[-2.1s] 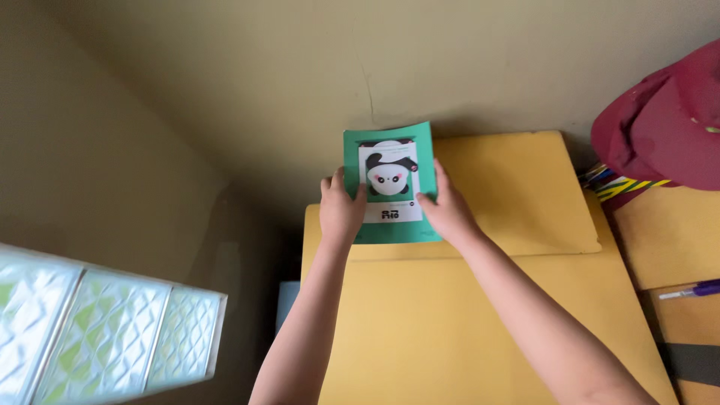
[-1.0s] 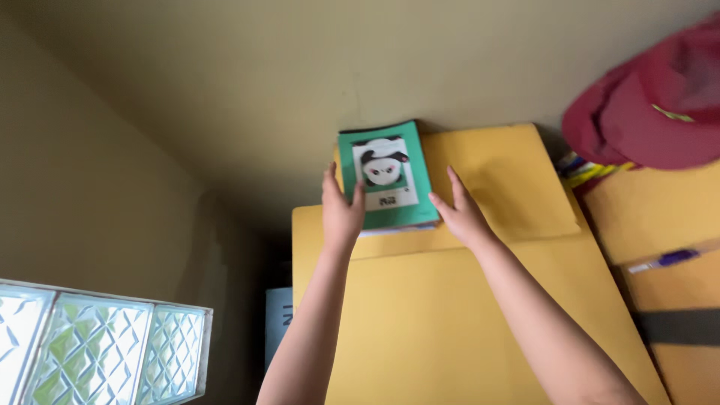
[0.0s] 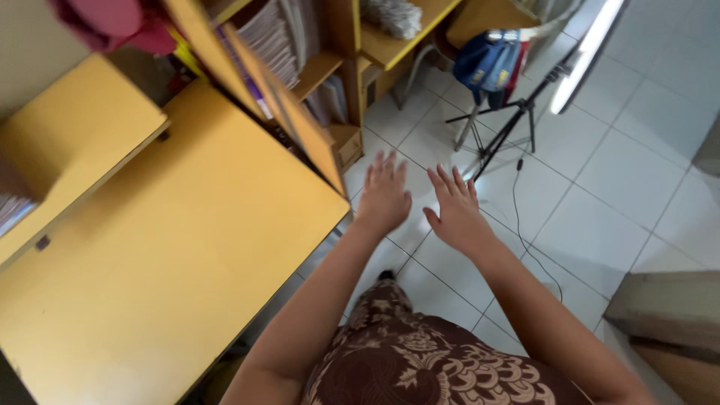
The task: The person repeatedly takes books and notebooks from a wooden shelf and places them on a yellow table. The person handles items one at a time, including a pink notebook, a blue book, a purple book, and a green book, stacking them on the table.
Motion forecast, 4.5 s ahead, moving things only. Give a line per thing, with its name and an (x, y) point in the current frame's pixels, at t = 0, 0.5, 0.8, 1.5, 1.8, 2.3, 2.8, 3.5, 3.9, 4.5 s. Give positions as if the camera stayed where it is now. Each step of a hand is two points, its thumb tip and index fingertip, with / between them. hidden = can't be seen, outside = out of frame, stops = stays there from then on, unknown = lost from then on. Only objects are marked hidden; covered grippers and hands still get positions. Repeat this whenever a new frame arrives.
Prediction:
pink notebook with white label: hidden hidden hidden hidden hidden (248, 10) (251, 5) (291, 41) (299, 70) (292, 82)
left hand: (407, 193)/(403, 160) (416, 104)/(407, 76) (402, 58)/(386, 34) (314, 55)/(297, 45) (299, 77)/(289, 61) (299, 80)/(290, 66) (290, 58)/(282, 44) (278, 74)/(271, 62) (293, 88)/(280, 78) (281, 92)/(276, 95)
right hand: (427, 209)/(432, 170) (451, 98)/(453, 65) (427, 57)/(420, 29) (336, 37)/(321, 24) (318, 78)/(306, 66) (315, 90)/(308, 73) (279, 16)/(272, 6) (320, 61)/(319, 58) (318, 62)/(310, 42) (309, 75)/(304, 61)

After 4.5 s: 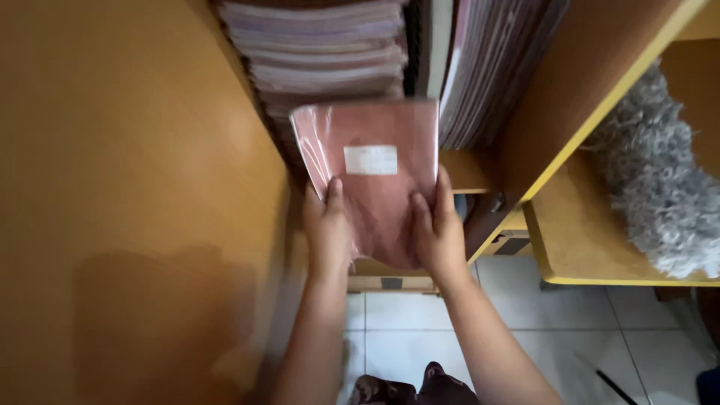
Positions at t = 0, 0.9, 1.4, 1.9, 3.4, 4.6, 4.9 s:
pink notebook with white label: (374, 182) hidden hidden hidden outside outside outside

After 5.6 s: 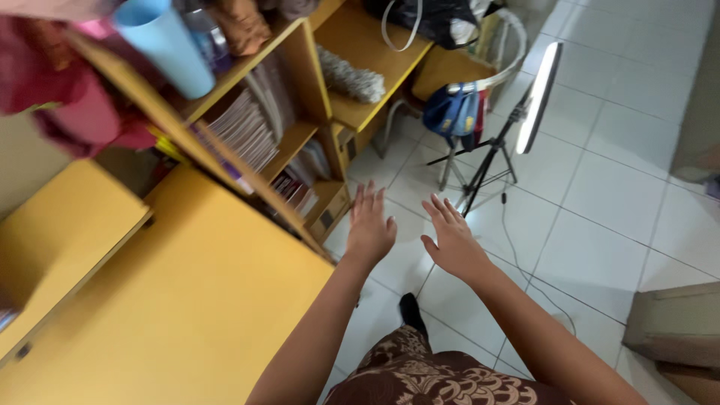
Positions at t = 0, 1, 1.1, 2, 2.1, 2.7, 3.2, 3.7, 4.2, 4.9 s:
pink notebook with yellow-bordered label: hidden hidden hidden (223, 86) (223, 86) (226, 86) (264, 121) (266, 137) (317, 128) (399, 195)
left hand: (391, 217)/(381, 187) (295, 108)/(277, 100) (288, 111)/(270, 102) (254, 127)/(243, 116) (252, 127)/(241, 116) (240, 119)/(225, 116) (251, 140)/(236, 134) (263, 156)/(255, 156) (307, 148)/(302, 149) (385, 221)/(378, 229)
right hand: (423, 238)/(426, 203) (317, 109)/(298, 95) (310, 108)/(291, 95) (276, 132)/(267, 117) (264, 120)/(257, 104) (244, 83)/(239, 80) (287, 120)/(278, 110) (282, 129)/(274, 124) (331, 121)/(329, 124) (406, 174)/(395, 161)

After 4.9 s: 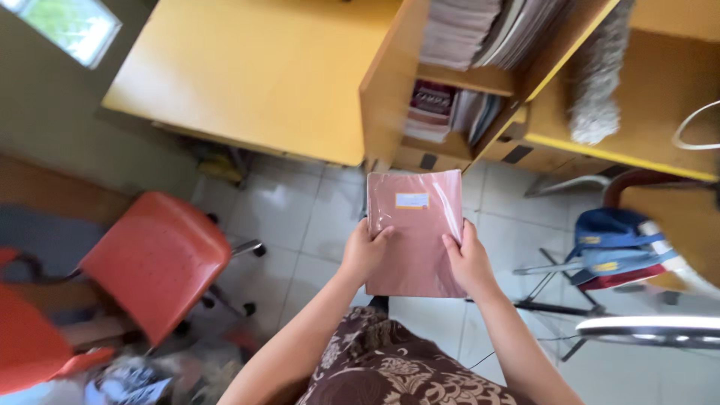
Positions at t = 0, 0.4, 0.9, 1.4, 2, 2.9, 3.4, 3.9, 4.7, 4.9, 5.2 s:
pink notebook with yellow-bordered label: (415, 234) (262, 231) (157, 166) (174, 70) outside outside outside stops
left hand: (387, 232)/(378, 229) (243, 236)/(230, 240) (136, 176)/(122, 182) (158, 75)/(143, 81) outside outside outside (197, 70)/(213, 43) (373, 183)/(400, 160) (406, 159)/(429, 135) (437, 105)/(449, 73)
right hand: (447, 235)/(458, 219) (301, 225)/(312, 204) (194, 161)/(207, 147) (206, 71)/(216, 59) outside outside outside (201, 109)/(220, 86) (363, 212)/(392, 196) (402, 187)/(428, 172) (443, 134)/(463, 110)

